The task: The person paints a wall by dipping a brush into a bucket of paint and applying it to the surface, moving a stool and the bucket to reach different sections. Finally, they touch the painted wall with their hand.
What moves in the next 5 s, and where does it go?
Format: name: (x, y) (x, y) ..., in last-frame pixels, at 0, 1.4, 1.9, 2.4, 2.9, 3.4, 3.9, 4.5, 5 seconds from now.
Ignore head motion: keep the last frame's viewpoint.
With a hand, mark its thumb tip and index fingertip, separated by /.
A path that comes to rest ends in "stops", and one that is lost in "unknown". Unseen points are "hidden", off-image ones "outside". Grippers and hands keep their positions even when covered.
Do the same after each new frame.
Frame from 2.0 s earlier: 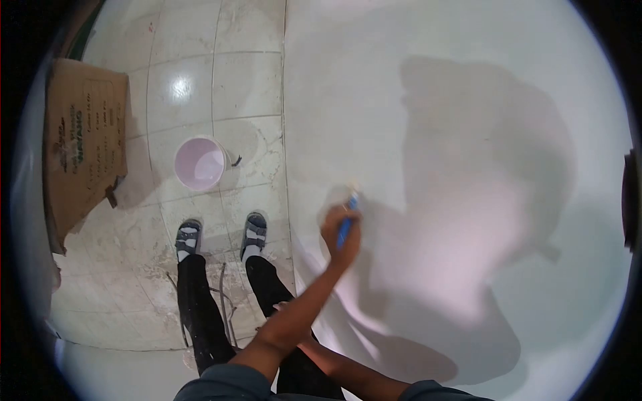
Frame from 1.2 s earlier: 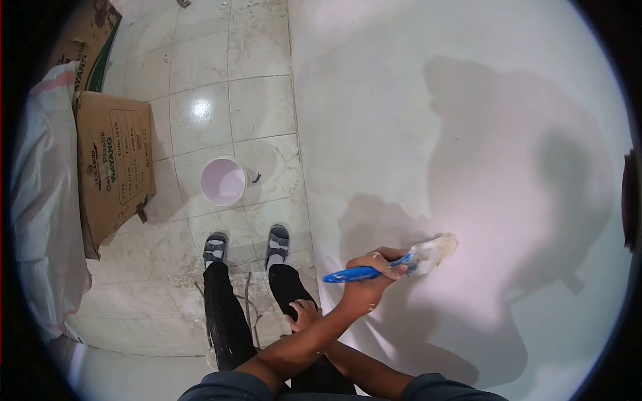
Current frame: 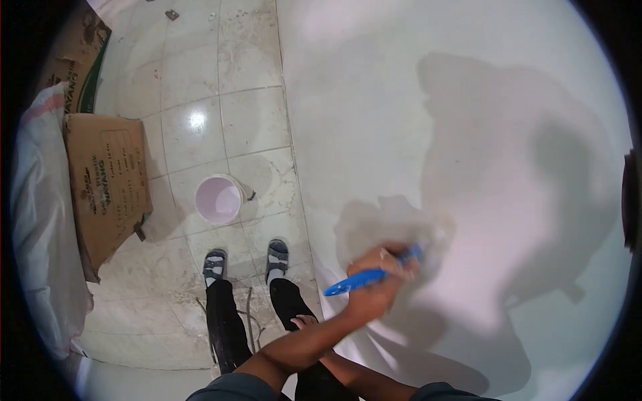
blue-handled paintbrush: (391, 267) (339, 213) (156, 316) (150, 368) (135, 368) (140, 388) outside hidden outside
paint bucket: (221, 198) (221, 198) (221, 198) (221, 198) (216, 208) (215, 318) outside outside outside
left hand: (393, 251)/(389, 257) (345, 214)/(339, 214) (160, 314)/(156, 314) (141, 371)/(140, 366) (130, 375)/(130, 363) (127, 388)/(137, 382) outside unknown
right hand: (294, 331)/(298, 318) (277, 333)/(282, 318) (248, 261)/(261, 254) (240, 195)/(263, 198) (214, 208)/(215, 215) (205, 337)/(214, 334) outside outside unknown

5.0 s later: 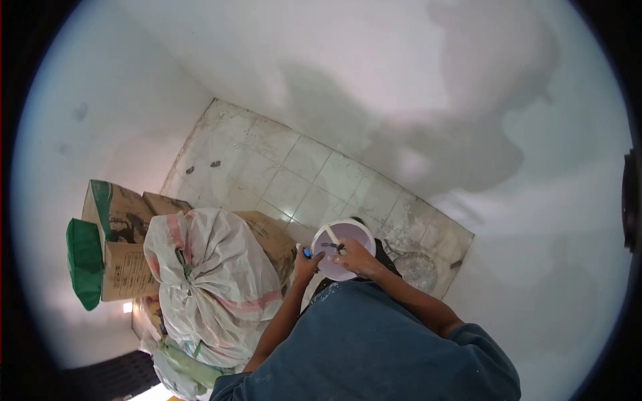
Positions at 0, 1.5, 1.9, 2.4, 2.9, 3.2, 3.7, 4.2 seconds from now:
blue-handled paintbrush: (305, 252) (288, 331) (288, 325) (275, 304) (275, 263) (284, 235) (270, 209) (271, 222)
paint bucket: (343, 250) (311, 319) (311, 306) (292, 277) (282, 237) (287, 209) (274, 189) (273, 193)
round metal stool: (413, 271) (379, 245) (315, 217) (286, 195) (299, 195) stops
left hand: (324, 253)/(313, 250) (296, 331)/(290, 323) (298, 321)/(294, 315) (284, 296)/(279, 293) (281, 253)/(276, 254) (288, 227)/(283, 226) (274, 203)/(269, 204) (270, 215)/(275, 219)
right hand: (332, 258)/(338, 249) (386, 261)/(405, 258) (321, 236)/(328, 232) (298, 208)/(307, 205) (349, 230)/(352, 229) (395, 236)/(399, 238) (428, 241)/(431, 244) (426, 233)/(429, 236)

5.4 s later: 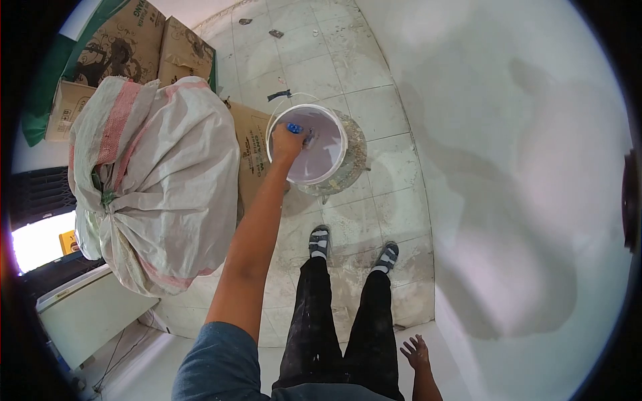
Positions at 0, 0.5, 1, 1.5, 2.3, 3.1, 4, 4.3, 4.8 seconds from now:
blue-handled paintbrush: (302, 133) (274, 161) (279, 181) (289, 222) (439, 198) (465, 206) (487, 207) (465, 196) (482, 190)
left hand: (307, 133)/(294, 132) (265, 163)/(263, 163) (264, 192)/(270, 193) (276, 242)/(286, 235) (444, 195)/(443, 194) (470, 203)/(465, 202) (490, 204)/(491, 203) (472, 191)/(471, 194) (486, 186)/(482, 188)
right hand: (421, 338)/(417, 335) (429, 343)/(424, 340) (460, 337)/(456, 332) (432, 326)/(437, 319) (433, 309)/(440, 295) (436, 307)/(442, 294) (440, 305)/(444, 295) (437, 299)/(441, 290) (437, 306)/(441, 293)

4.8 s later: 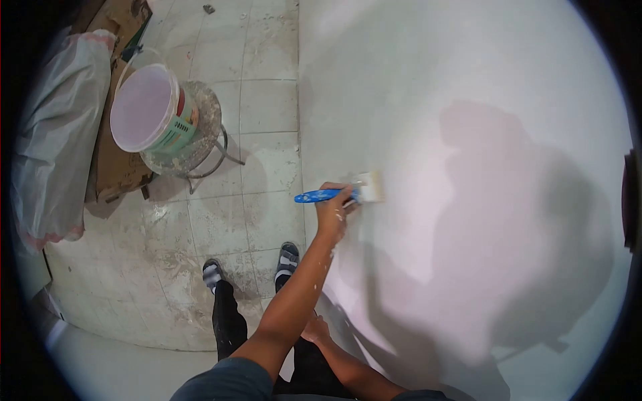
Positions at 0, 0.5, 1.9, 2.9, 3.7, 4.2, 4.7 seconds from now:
blue-handled paintbrush: (343, 192) (366, 222) (358, 151) (334, 191) (220, 286) (104, 366) hidden
left hand: (349, 188)/(343, 189) (367, 218)/(355, 217) (379, 150)/(373, 156) (344, 188)/(339, 190) (227, 281)/(224, 277) (100, 357)/(105, 362) outside
right hand: (295, 327)/(301, 313) (299, 322)/(307, 306) (298, 320)/(305, 312) (296, 322)/(303, 315) (283, 339)/(285, 330) (234, 369)/(233, 359) unknown

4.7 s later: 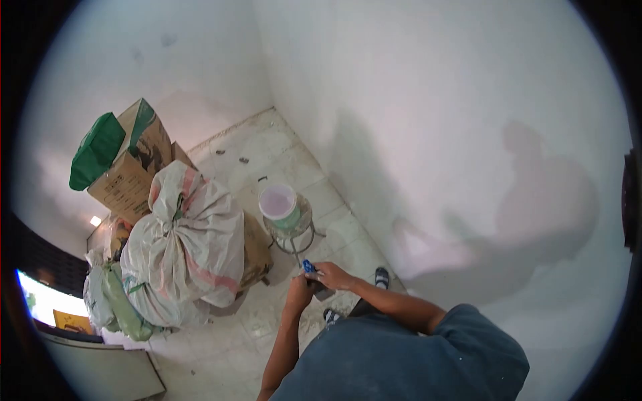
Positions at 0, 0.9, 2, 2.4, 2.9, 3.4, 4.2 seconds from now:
blue-handled paintbrush: (315, 278) (397, 354) (249, 355) (207, 337) hidden hidden outside
left hand: (311, 281)/(309, 277) outside/(267, 400) (169, 364)/(167, 356) (139, 327)/(143, 325) (114, 327)/(119, 320) (119, 332)/(124, 333) (129, 367)/(128, 363)
right hand: (308, 277)/(304, 273) (394, 352)/(398, 354) (246, 359)/(253, 362) (202, 338)/(209, 343) (183, 368)/(188, 371) (185, 394)/(188, 397) outside

